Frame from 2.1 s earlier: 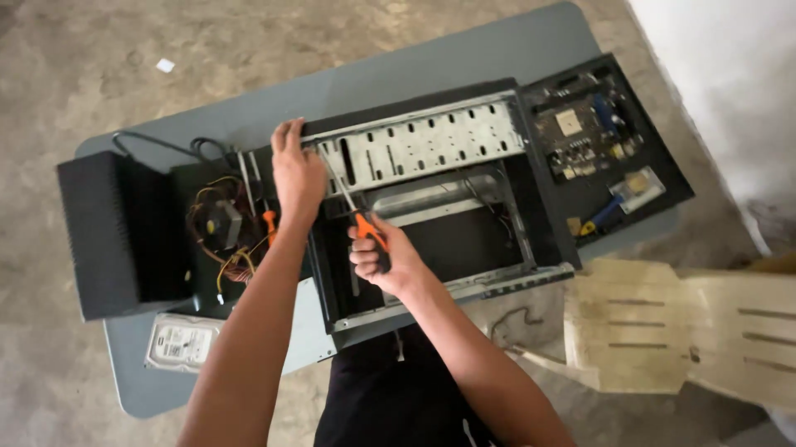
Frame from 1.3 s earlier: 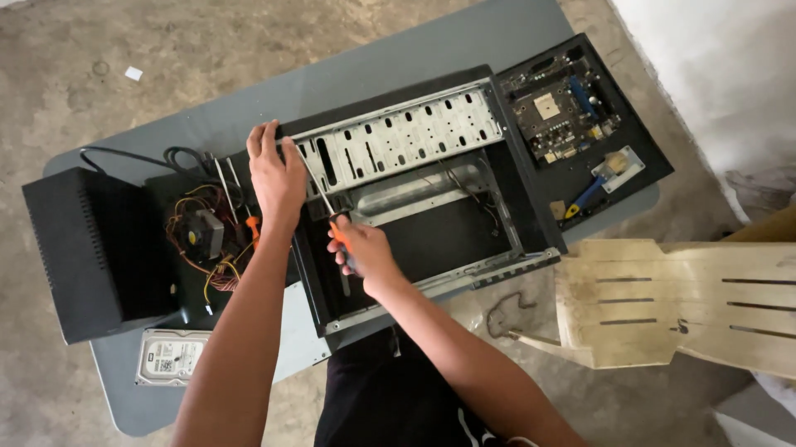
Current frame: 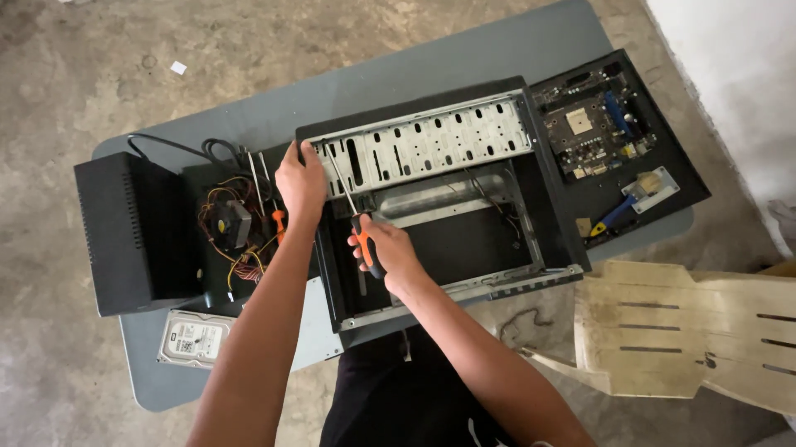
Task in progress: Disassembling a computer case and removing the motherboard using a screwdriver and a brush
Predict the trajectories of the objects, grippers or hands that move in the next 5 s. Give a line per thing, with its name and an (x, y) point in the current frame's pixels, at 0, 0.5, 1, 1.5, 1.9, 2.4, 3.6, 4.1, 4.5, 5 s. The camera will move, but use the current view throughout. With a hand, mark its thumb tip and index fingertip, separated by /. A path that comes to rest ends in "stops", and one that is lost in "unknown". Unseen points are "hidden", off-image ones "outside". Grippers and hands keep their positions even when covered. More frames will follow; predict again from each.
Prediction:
large screwdriver with orange and black handle: (356, 216) (356, 212) (354, 215) (354, 213) (355, 213) (525, 193) (735, 247) (689, 245) (619, 241) (540, 226)
bundle of thin case wires: (500, 209) (500, 209) (500, 209) (500, 209) (500, 209) hidden (466, 227) (484, 229) (394, 119) (372, 138)
left hand: (305, 144)/(297, 143) (307, 145)/(298, 142) (314, 145)/(298, 138) (314, 149)/(297, 142) (310, 147)/(296, 141) (408, 180)/(414, 161) (455, 226)/(475, 212) (485, 235)/(470, 238) (409, 118)/(411, 113) (393, 146)/(339, 128)
right hand: (361, 215)/(355, 231) (362, 208)/(350, 224) (359, 209)/(348, 228) (355, 211)/(350, 223) (363, 207)/(344, 223) (512, 203)/(507, 213) (745, 245)/(714, 261) (696, 249)/(672, 259) (621, 245)/(610, 258) (540, 239)/(544, 224)

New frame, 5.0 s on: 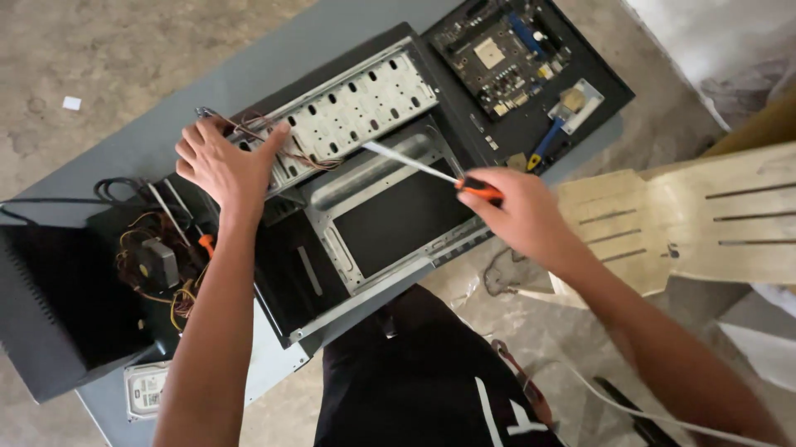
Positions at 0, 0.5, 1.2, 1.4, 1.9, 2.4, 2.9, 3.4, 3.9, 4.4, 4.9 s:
large screwdriver with orange and black handle: (455, 183) (323, 127) stops
bundle of thin case wires: (264, 134) (247, 140) stops
black case side panel: (527, 82) (527, 82) (527, 82) (527, 82) (527, 82) (527, 82) (528, 80) (557, 112) (565, 136) (576, 143) (631, 115)
brush with blue and yellow handle: (556, 127) (556, 127) (556, 127) (556, 127) (556, 127) (556, 127) (556, 127) (592, 165) (595, 192) (612, 199) (693, 175)
silver CPU cooler backplate: (577, 106) (577, 106) (577, 106) (577, 106) (577, 106) (577, 106) (577, 106) (611, 142) (617, 171) (633, 177) (717, 141)
left hand: (289, 136)/(222, 133) (264, 125)/(216, 135) (285, 211)/(231, 176) (297, 239)/(263, 215) (290, 236)/(271, 221) (286, 231)/(268, 219) (287, 230)/(268, 219) (284, 231)/(270, 225) (284, 232)/(269, 227) (284, 235)/(269, 230) (277, 237)/(265, 232)
right hand: (458, 196)/(460, 179) (337, 129)/(327, 116) (402, 128)/(404, 107) (582, 102)/(589, 96) (563, 155)/(563, 161) (584, 133)/(585, 152) (574, 137)/(594, 152) (622, 162)/(609, 172) (627, 186)/(601, 183) (645, 197)/(616, 196) (734, 162)/(696, 160)

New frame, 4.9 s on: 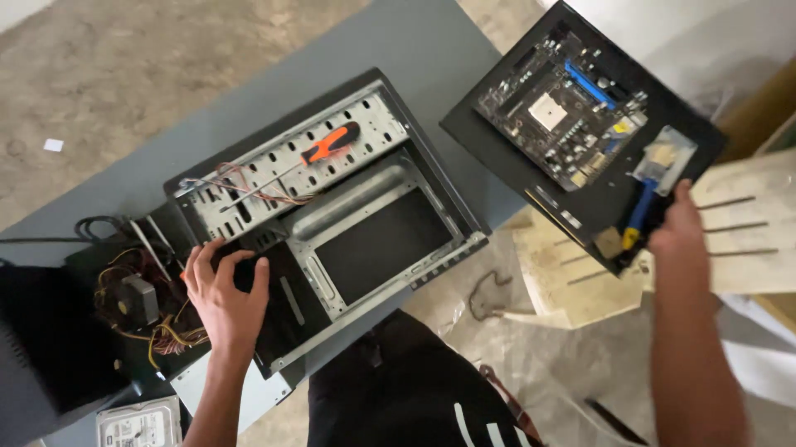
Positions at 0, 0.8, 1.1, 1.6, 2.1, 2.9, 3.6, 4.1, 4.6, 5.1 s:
large screwdriver with orange and black handle: (301, 161) (301, 161) (301, 161) (301, 161) (300, 160) (448, 118) (352, 107) (356, 114) stops
black case side panel: (582, 137) (361, 268) (332, 295) (319, 314) (323, 313) (324, 256) stops
motherboard: (562, 109) (337, 265) (316, 300) (301, 325) (302, 323) (299, 262) (288, 268) (292, 269) (291, 269) (234, 307)
brush with blue and yellow handle: (648, 190) (466, 230) (423, 238) (400, 250) (408, 253) (416, 211) (411, 210) (414, 210) (411, 176) (361, 188)
silver CPU cooler backplate: (665, 159) (431, 191) (383, 209) (354, 228) (363, 229) (376, 182) (372, 191) stops
black plastic cooler bracket: hidden hidden (460, 220) (433, 237) (438, 224) (445, 204) (439, 201) hidden hidden hidden
left hand: (261, 260)/(249, 255) (216, 295)/(257, 289) (210, 350)/(245, 336) (207, 379)/(242, 357) (206, 371)/(237, 349) (203, 287)/(233, 288) (227, 296)/(194, 297) (281, 319)/(224, 318) (273, 319)/(214, 309) (205, 364)/(173, 327)
right hand: (681, 177)/(650, 177) (465, 174)/(456, 211) (408, 190)/(416, 215) (375, 190)/(403, 202) (324, 159)/(302, 148) (453, 133)/(455, 128) (370, 113)/(353, 95) (399, 217)/(413, 198) (387, 174)/(404, 169) (339, 180)/(353, 153)

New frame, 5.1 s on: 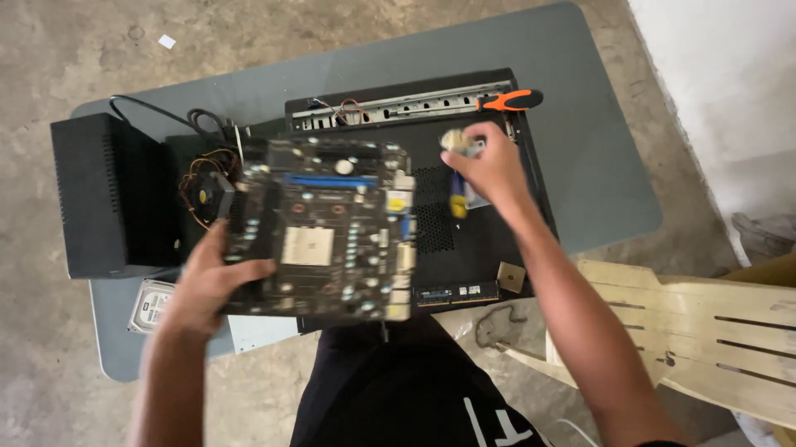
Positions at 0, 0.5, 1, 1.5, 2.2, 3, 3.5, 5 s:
motherboard: (321, 230) (282, 236) (292, 222) (323, 213) (443, 252) (439, 251) (430, 239) (433, 237)
brush with blue and yellow handle: (456, 171) (400, 157) stops
silver CPU cooler backplate: (476, 186) (472, 173) (476, 167) (483, 178) hidden hidden hidden hidden
left hand: (282, 268)/(260, 226) (220, 270)/(217, 226) (228, 254)/(226, 206) (242, 241)/(264, 170) (353, 243)/(371, 182) (357, 241)/(371, 184) (352, 236)/(363, 179) (348, 214)/(357, 167)
right hand: (447, 155)/(467, 136) (464, 176)/(492, 163) (463, 183)/(498, 160) (501, 169)/(482, 167) (469, 272)/(466, 249) (472, 294)/(469, 270) (470, 292)/(466, 267) (456, 290)/(452, 262)

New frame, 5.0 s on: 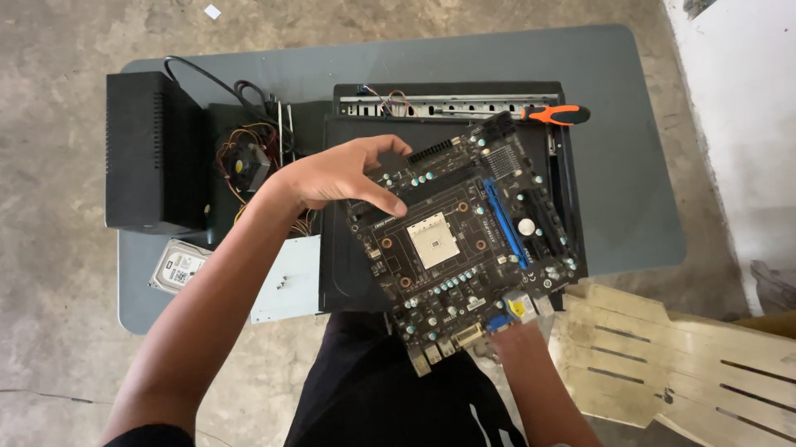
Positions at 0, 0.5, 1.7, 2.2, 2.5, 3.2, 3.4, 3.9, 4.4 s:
motherboard: (464, 241) (473, 229) (462, 221) (373, 234) (290, 229) (297, 231) (307, 226) (327, 223) (341, 229)
left hand: (400, 206)/(411, 162) (338, 186)/(373, 196) (389, 214)/(406, 228) (303, 237)/(309, 237) (220, 274)/(207, 273) (226, 261)/(218, 251) (233, 255)/(228, 246) (254, 245)/(250, 245) (264, 245)/(259, 243)
right hand: (474, 297)/(474, 268) (465, 290)/(464, 260) (440, 277)/(442, 236) (472, 267)/(471, 230) (511, 197)/(509, 182) (536, 280)/(534, 258) (494, 312)/(492, 273) (555, 262)/(555, 196) (546, 257)/(551, 211)

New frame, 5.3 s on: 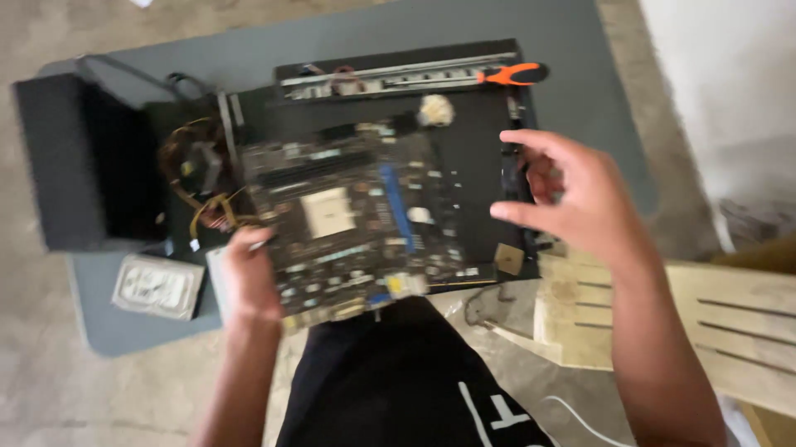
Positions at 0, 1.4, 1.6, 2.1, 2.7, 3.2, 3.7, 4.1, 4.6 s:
motherboard: (352, 219) (430, 226) (427, 226) (431, 233) (423, 228) (309, 217) (384, 241) (438, 266) (438, 261)
black plastic cooler bracket: (512, 176) (354, 234) (353, 237) (358, 234) (357, 226) (244, 230) (316, 239) (385, 261) (389, 259)
small screw: hidden hidden hidden hidden hidden (509, 178) (506, 126) (377, 239) (382, 243)
left hand: (264, 267)/(266, 236) (370, 224)/(393, 224) (370, 224)/(391, 216) (385, 236)/(393, 224) (375, 230)/(384, 223) (250, 236)/(274, 228) (331, 249)/(355, 245) (400, 271)/(405, 267) (410, 269)/(408, 260)
right hand: (496, 218)/(503, 143) (366, 265)/(350, 193) (366, 266)/(350, 206) (373, 264)/(359, 210) (381, 255)/(351, 183) (517, 181)/(509, 167) (511, 147)/(507, 137) (385, 235)/(396, 245) (381, 235)/(405, 235)

